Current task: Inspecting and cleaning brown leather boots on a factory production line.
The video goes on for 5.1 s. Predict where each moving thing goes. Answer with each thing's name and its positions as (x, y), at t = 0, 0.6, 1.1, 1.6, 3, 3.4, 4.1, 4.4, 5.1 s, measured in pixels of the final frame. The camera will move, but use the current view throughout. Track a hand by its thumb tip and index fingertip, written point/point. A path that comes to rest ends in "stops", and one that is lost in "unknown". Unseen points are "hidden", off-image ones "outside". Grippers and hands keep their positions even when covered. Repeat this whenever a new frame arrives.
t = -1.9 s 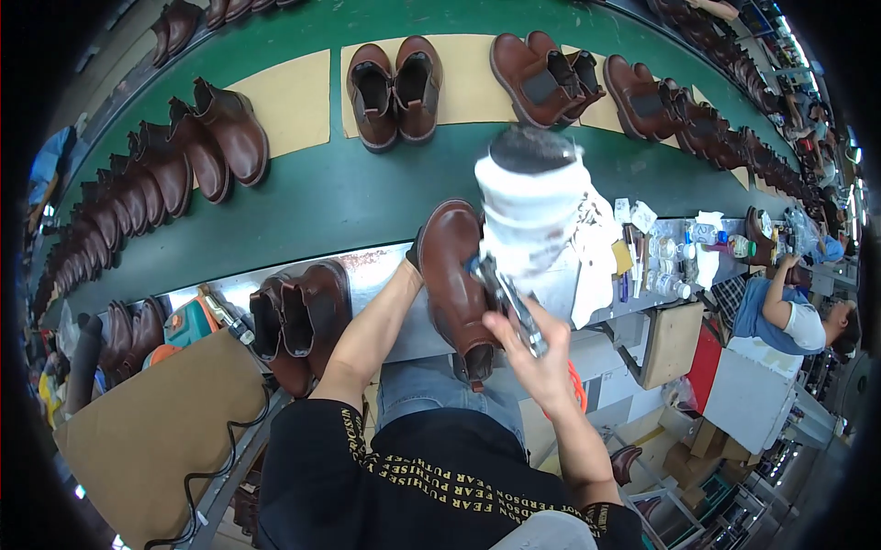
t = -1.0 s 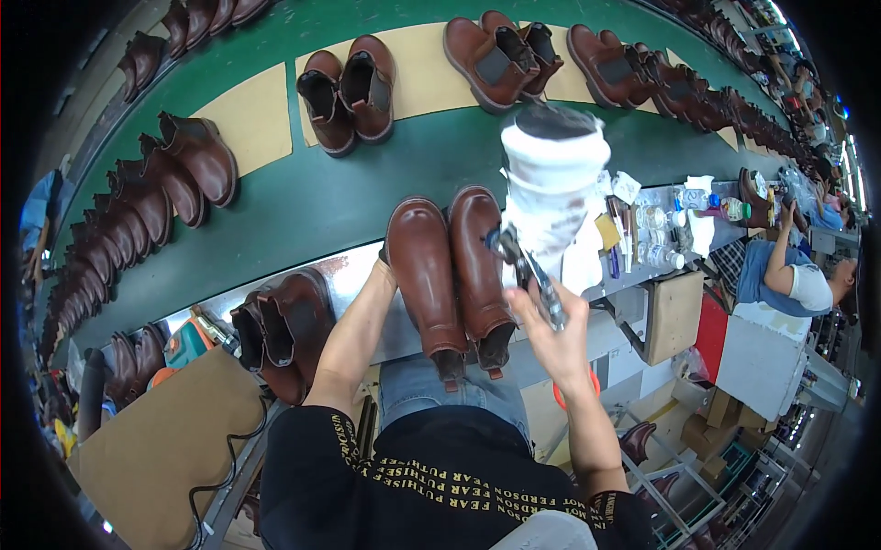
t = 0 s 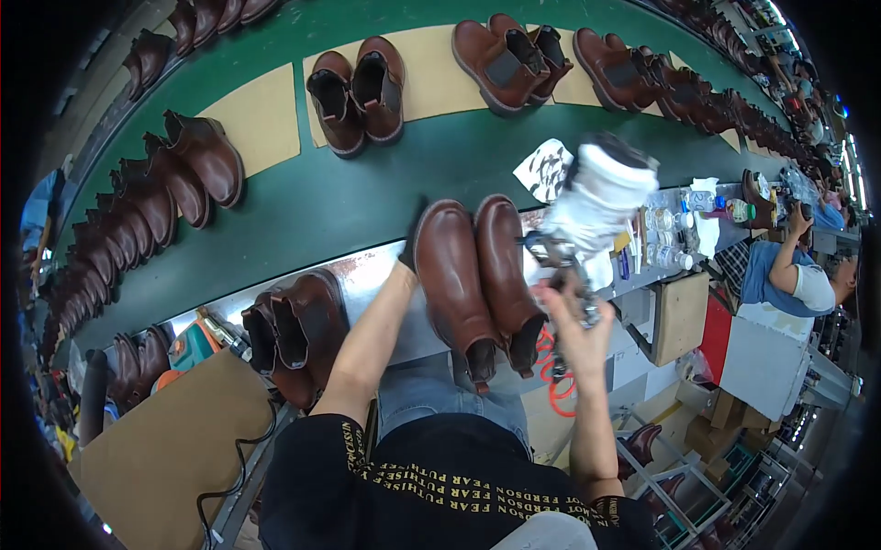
spray gun with cloth-wrapped cup: (578, 234) (599, 228) (591, 219) (652, 319) (634, 287) (614, 307) (679, 331) (681, 303) (613, 351)
brown leather ankle boot: (456, 286) (438, 257) (456, 266) (466, 251) (466, 236) (476, 239) (482, 232) (466, 236) (452, 234)
brown leather ankle boot: (508, 279) (494, 259) (515, 266) (525, 242) (524, 232) (523, 278) (540, 228) (527, 232) (501, 226)
left hand: (425, 211)/(459, 209) (420, 286)/(419, 274) (484, 300)/(474, 260) (496, 289)/(480, 235) (448, 272)/(480, 219) (443, 268)/(492, 233) (468, 263)/(496, 209) (500, 276)/(484, 212) (429, 273)/(469, 223)
right hand: (547, 293)/(548, 282) (528, 279)/(527, 268) (560, 254)/(573, 249) (617, 372)/(621, 349) (583, 356)/(598, 313) (570, 364)/(586, 316) (611, 374)/(625, 344) (606, 347)/(616, 321) (557, 395)/(567, 359)

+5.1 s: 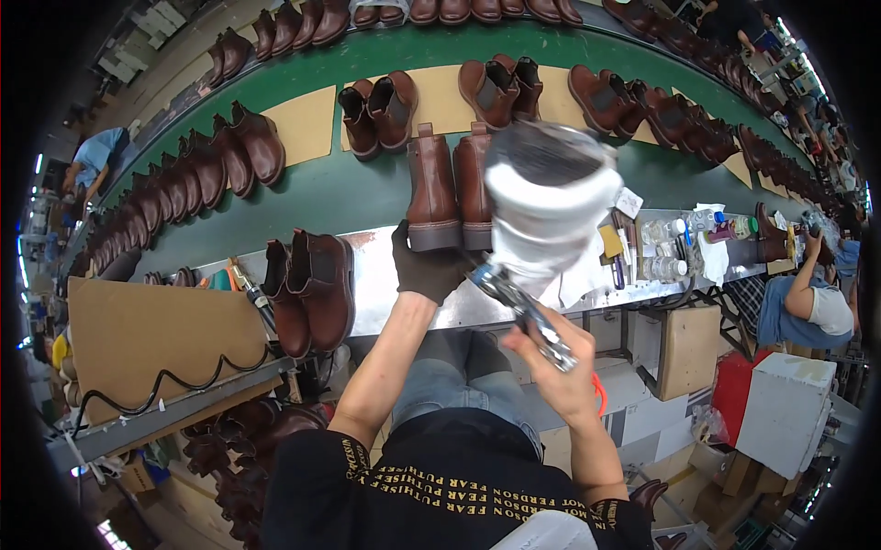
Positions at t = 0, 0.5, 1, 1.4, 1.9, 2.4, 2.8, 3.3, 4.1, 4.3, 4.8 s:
spray gun with cloth-wrapped cup: (534, 241) (515, 210) (528, 194) (541, 199) (623, 230) (580, 212) (552, 192) (552, 192) (574, 225) (526, 207) (532, 197)
brown leather ankle boot: (432, 192) (431, 193) (432, 195) (443, 194) (421, 197) (422, 202) (412, 236) (449, 204) (465, 225) (458, 216) (447, 220)
brown leather ankle boot: (472, 190) (464, 189) (472, 192) (487, 192) (473, 196) (468, 200) (442, 261) (397, 256) (416, 235) (422, 228) (398, 226)
left hand: (409, 216)/(450, 190) (433, 221)/(452, 195) (453, 222)/(458, 192) (411, 219)/(452, 196) (415, 213)/(448, 187) (415, 227)/(442, 197) (415, 233)/(430, 194) (419, 195)/(434, 168) (416, 231)/(424, 217) (430, 221)/(435, 205) (429, 227)/(429, 204)
right hand: (513, 339)/(523, 302) (505, 310)/(517, 267) (514, 296)/(528, 249) (519, 303)/(537, 250) (567, 311)/(585, 276) (557, 248)/(565, 254) (511, 239)/(513, 202) (433, 213)/(460, 215) (545, 275)/(549, 266) (506, 280)/(516, 249) (522, 265)/(530, 238)

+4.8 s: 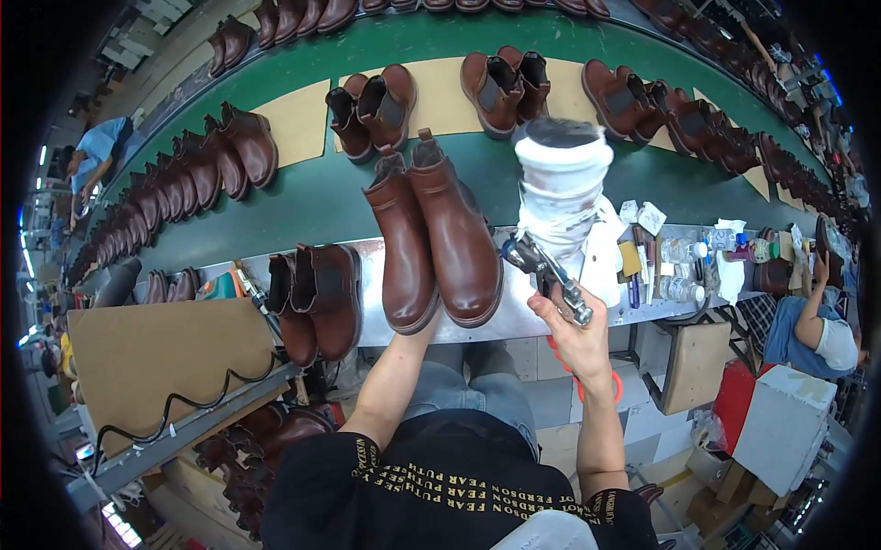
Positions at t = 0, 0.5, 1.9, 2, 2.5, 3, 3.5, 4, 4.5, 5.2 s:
spray gun with cloth-wrapped cup: (553, 227) (575, 204) (491, 174) (498, 176) (599, 210) (570, 206) (597, 245) (609, 268) (619, 258) (612, 252)
brown leather ankle boot: (457, 234) (477, 214) (462, 197) (457, 188) (320, 122) (333, 133) (322, 124) (286, 133) (270, 126) (270, 126)
brown leather ankle boot: (403, 247) (415, 231) (396, 197) (379, 195) (274, 139) (284, 136) (284, 133) (256, 148) (240, 138) (240, 138)
brown leather ankle boot: (350, 118) (350, 118) (350, 118) (350, 118) (350, 118) (350, 118) (350, 118) (350, 118) (346, 119) (439, 254)
brown leather ankle boot: (388, 107) (388, 107) (388, 107) (388, 107) (388, 107) (388, 107) (388, 107) (388, 107) (382, 110) (494, 262)
left hand: (437, 249)/(438, 220) (433, 222)/(438, 196) (425, 207)/(437, 194) (407, 205)/(419, 192) (294, 130)/(306, 125) (252, 143)/(257, 146) (303, 97)/(287, 102) (261, 108)/(256, 100) (361, 130)/(363, 127) (376, 254)/(372, 243)
right hand: (536, 302)/(548, 269) (517, 302)/(539, 257) (470, 275)/(486, 229) (473, 280)/(491, 228) (565, 255)/(567, 255) (542, 243)/(545, 246) (572, 279)/(574, 279) (580, 300)/(577, 304) (596, 293)/(597, 289) (541, 244)/(526, 245)

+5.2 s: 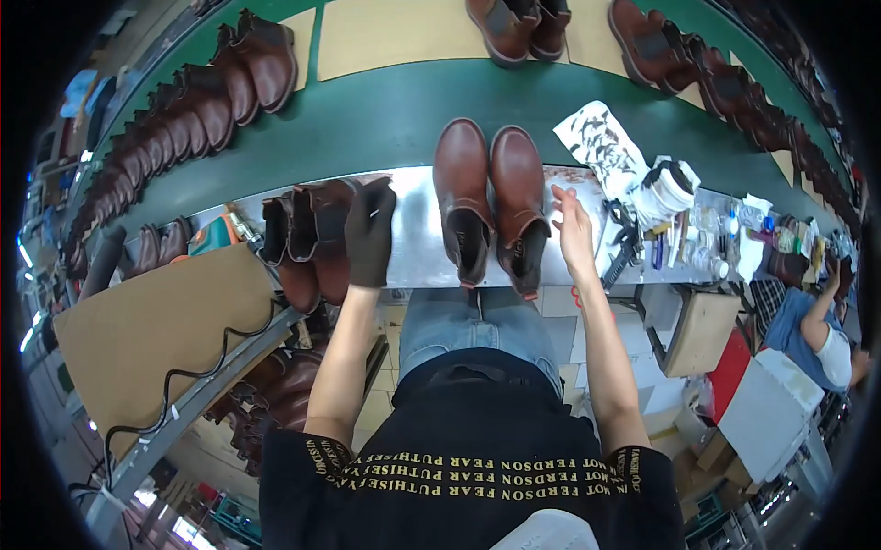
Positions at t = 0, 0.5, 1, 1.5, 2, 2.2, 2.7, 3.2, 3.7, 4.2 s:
spray gun with cloth-wrapped cup: (640, 213) (640, 213) (640, 213) (640, 213) (640, 213) (640, 213) (640, 213) (639, 220) (585, 169) (643, 185)
brown leather ankle boot: (464, 197) (529, 226) (437, 206) (453, 199) (448, 230) (449, 203) (441, 193) (469, 199) (481, 217) (483, 219)
brown leather ankle boot: (519, 206) (553, 176) (492, 212) (527, 213) (563, 262) (539, 223) (505, 206) (518, 213) (524, 238) (539, 219)
left hand: (395, 195)/(389, 182) (435, 168)/(480, 185) (421, 225)/(429, 201) (465, 177)/(440, 140) (452, 169)/(477, 154) (466, 167)/(460, 135) (450, 247)/(471, 246) (502, 173)/(509, 156) (499, 137)/(497, 122) (497, 138)/(495, 126)
right hand: (572, 195)/(553, 191) (582, 220)/(545, 225) (491, 197)/(500, 203) (513, 191)/(533, 176) (572, 213)/(552, 201) (535, 197)/(571, 168) (538, 212)/(577, 190) (599, 249)/(609, 246) (547, 257)/(552, 239) (592, 268)/(598, 251)

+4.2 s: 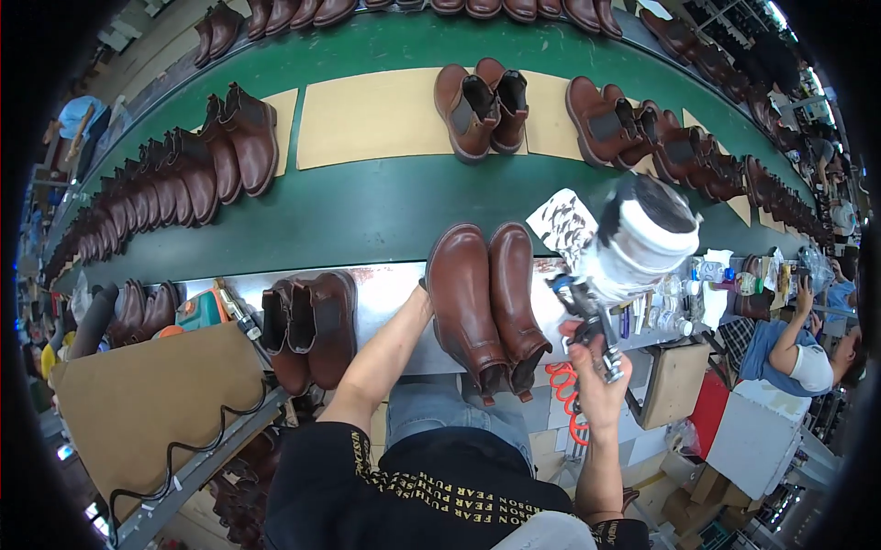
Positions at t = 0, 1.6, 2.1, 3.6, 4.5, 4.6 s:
brown leather ankle boot: (465, 305) (500, 326) (452, 404) (252, 490) hidden hidden
brown leather ankle boot: (516, 302) (529, 286) (431, 370) (230, 488) hidden hidden
left hand: (477, 227)/(475, 214) (409, 334)/(439, 319) (377, 485)/(381, 480) (290, 489)/(281, 495) (300, 496)/(301, 500) (296, 499)/(295, 501)
right hand: (569, 349)/(574, 333) (561, 352)/(560, 330) (494, 388)/(486, 367) (234, 473)/(233, 472) (252, 497)/(238, 497) (268, 495)/(253, 494)

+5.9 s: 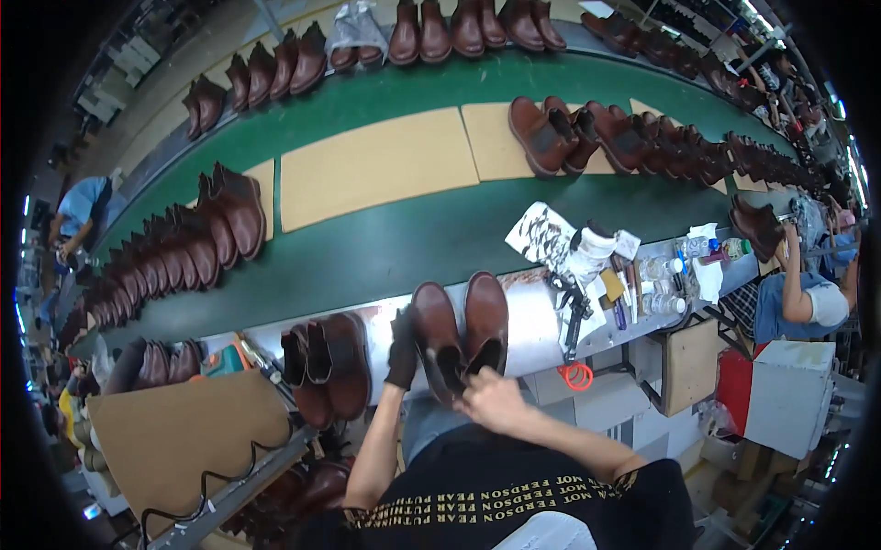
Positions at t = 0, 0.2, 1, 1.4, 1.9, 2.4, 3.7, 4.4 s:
spray gun with cloth-wrapped cup: (581, 272) (581, 272) (581, 272) (581, 272) (581, 272) (581, 272) (502, 270) (545, 311)
brown leather ankle boot: (438, 337) (440, 344) (456, 335) (442, 335) (443, 338) (442, 343) (458, 337) (449, 334)
brown leather ankle boot: (485, 327) (486, 331) (504, 330) (493, 323) (502, 327) (489, 338) (499, 339) (495, 327)
left hand: (414, 333)/(410, 312) (417, 343)/(408, 327) (403, 313)/(440, 319) (426, 303)/(420, 303) (448, 302)/(426, 280) (435, 293)/(446, 284) (457, 290)/(466, 278) (448, 284)/(457, 275)
right hand: (461, 402)/(472, 389) (493, 384)/(493, 360) (555, 319)/(523, 317) (517, 303)/(517, 297) (484, 297)/(506, 267) (506, 322)/(537, 294) (494, 349)/(511, 353) (506, 379)/(508, 383)

